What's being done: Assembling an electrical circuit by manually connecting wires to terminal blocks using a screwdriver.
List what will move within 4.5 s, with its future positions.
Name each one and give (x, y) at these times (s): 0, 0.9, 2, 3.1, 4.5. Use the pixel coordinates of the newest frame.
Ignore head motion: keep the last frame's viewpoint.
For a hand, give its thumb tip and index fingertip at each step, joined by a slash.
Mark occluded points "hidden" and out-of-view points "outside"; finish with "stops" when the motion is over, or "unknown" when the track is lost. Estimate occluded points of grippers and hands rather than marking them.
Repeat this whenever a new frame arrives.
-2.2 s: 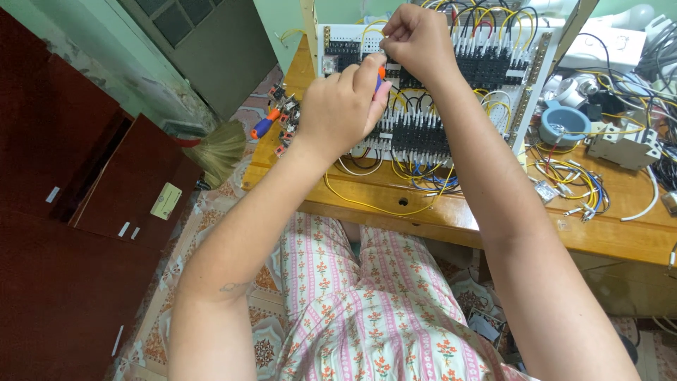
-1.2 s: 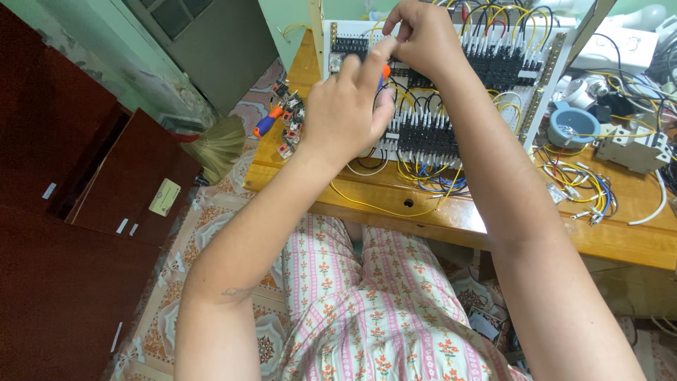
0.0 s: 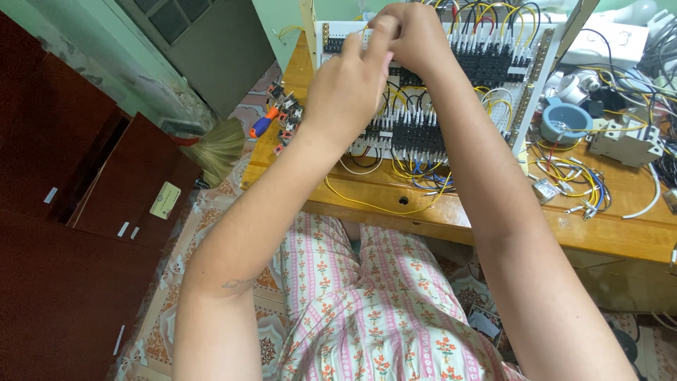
orange and purple screwdriver: hidden hidden (338, 71) (359, 81) (348, 71)
left hand: (388, 63)/(393, 22) (372, 73)/(393, 45) (339, 81)/(334, 60) (358, 91)/(351, 62) (356, 73)/(333, 30)
right hand: (383, 43)/(378, 28) (383, 47)/(375, 28) (378, 42)/(370, 40) stops

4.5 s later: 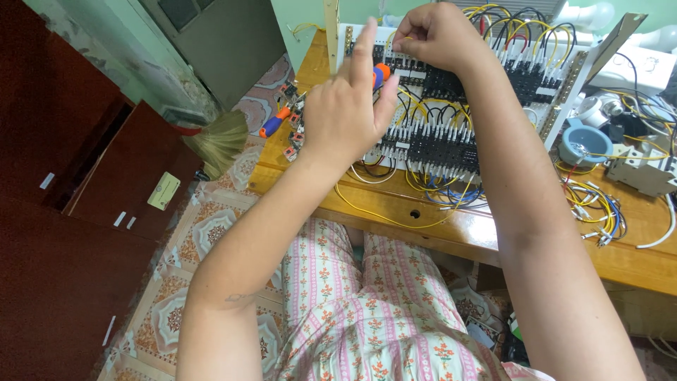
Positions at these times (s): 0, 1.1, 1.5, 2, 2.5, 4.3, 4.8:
orange and purple screwdriver: (381, 73) (390, 91) (401, 91) (384, 70) (376, 72) (151, 229) (207, 154)
left hand: (388, 76)/(372, 29) (381, 98)/(409, 45) (419, 114)/(407, 69) (368, 85)/(398, 38) (372, 82)/(376, 27) (178, 229)/(158, 217) (203, 173)/(177, 153)
right hand: (403, 47)/(399, 42) (401, 54)/(396, 43) (396, 47)/(394, 38) (397, 51)/(393, 40) (391, 54)/(388, 45) (570, 163)/(581, 163) (625, 135)/(635, 129)

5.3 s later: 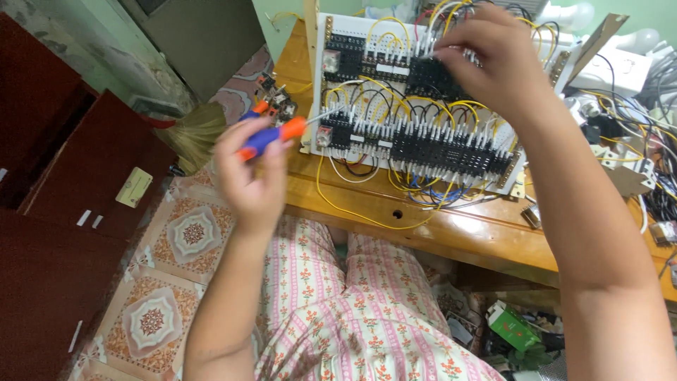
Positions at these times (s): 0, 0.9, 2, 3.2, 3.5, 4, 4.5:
orange and purple screwdriver: (289, 130) (375, 67) hidden hidden hidden hidden (361, 60)
short red jumper wire: (457, 44) (403, 39) (388, 34) hidden hidden hidden (399, 40)
left hand: (277, 137)/(260, 118) (373, 101)/(393, 64) (368, 61)/(367, 22) (360, 93)/(397, 29) (363, 79)/(404, 27) (369, 87)/(403, 59) (351, 68)/(367, 42)
right hand: (442, 54)/(441, 47) (396, 41)/(397, 34) (388, 39)/(389, 31) (393, 41)/(393, 35) (397, 39)/(394, 35) (392, 52)/(390, 43) (413, 47)/(397, 38)

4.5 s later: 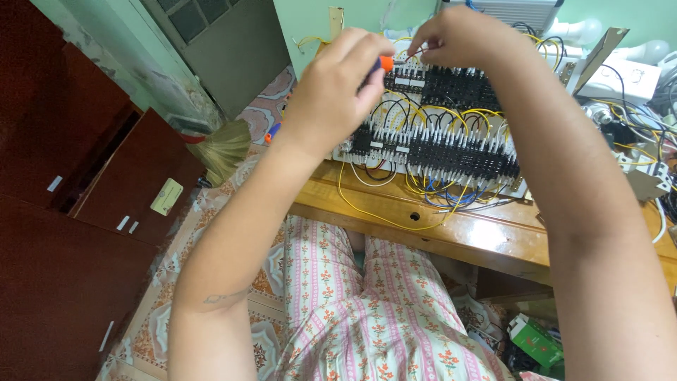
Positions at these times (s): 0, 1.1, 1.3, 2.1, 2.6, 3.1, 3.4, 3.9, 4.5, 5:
orange and purple screwdriver: (384, 65) (353, 70) (354, 69) (367, 57) (363, 58) (362, 59) stops
short red jumper wire: (416, 53) hidden hidden (389, 27) (384, 28) (385, 32) (386, 30) (395, 31) stops
left hand: (375, 72)/(390, 49) (351, 84)/(348, 63) (352, 82)/(350, 61) (360, 62)/(368, 12) (365, 54)/(359, 20) (362, 56)/(357, 17) (357, 79)/(367, 14) (365, 59)/(350, 37) (366, 67)/(356, 43) (366, 66)/(346, 13)
right hand: (429, 59)/(414, 52) (393, 32)/(375, 39) (404, 34)/(384, 38) (398, 37)/(382, 40) (398, 36)/(381, 39) (388, 40)/(371, 24) (389, 41)/(382, 36) (390, 45)/(387, 28) stops

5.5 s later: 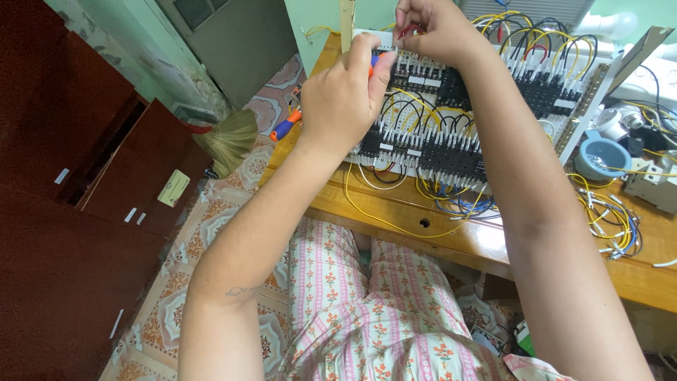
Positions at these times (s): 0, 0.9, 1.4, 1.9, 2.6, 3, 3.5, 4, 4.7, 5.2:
orange and purple screwdriver: (374, 60) (392, 64) (383, 62) (381, 61) (378, 58) (378, 61) (398, 61) (399, 60) (395, 58) (386, 56)
left hand: (386, 54)/(372, 42) (366, 80)/(410, 38) (397, 71)/(391, 21) (386, 65)/(406, 37) (364, 66)/(380, 47) (366, 71)/(381, 44) (394, 63)/(426, 39) (397, 62)/(415, 10) (389, 62)/(409, 2) (396, 44)/(383, 8)
right hand: (407, 46)/(399, 28) (400, 45)/(397, 28) (403, 46)/(398, 27) (399, 43)/(397, 30) (407, 39)/(401, 17) (406, 43)/(402, 17) (411, 44)/(402, 16) (406, 40)/(401, 15) (407, 43)/(401, 16) (407, 45)/(401, 24)

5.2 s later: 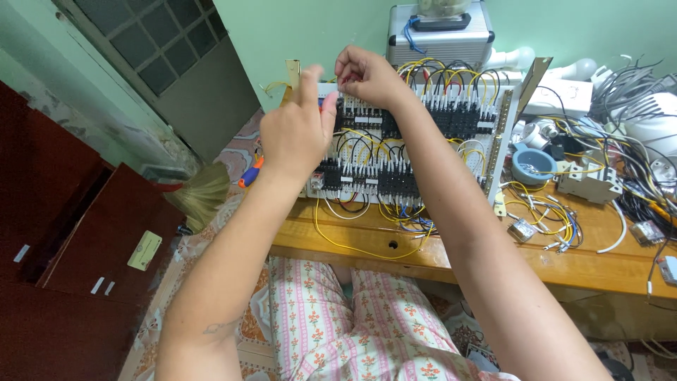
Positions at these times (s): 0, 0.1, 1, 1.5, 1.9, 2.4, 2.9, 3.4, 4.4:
left hand: (329, 93)/(312, 67) (331, 109)/(328, 55) (325, 95)/(321, 60) (326, 96)/(301, 58) (317, 98)/(306, 65) (319, 99)/(290, 58) (323, 101)/(312, 82) (314, 101)/(305, 86) (317, 104)/(308, 85)

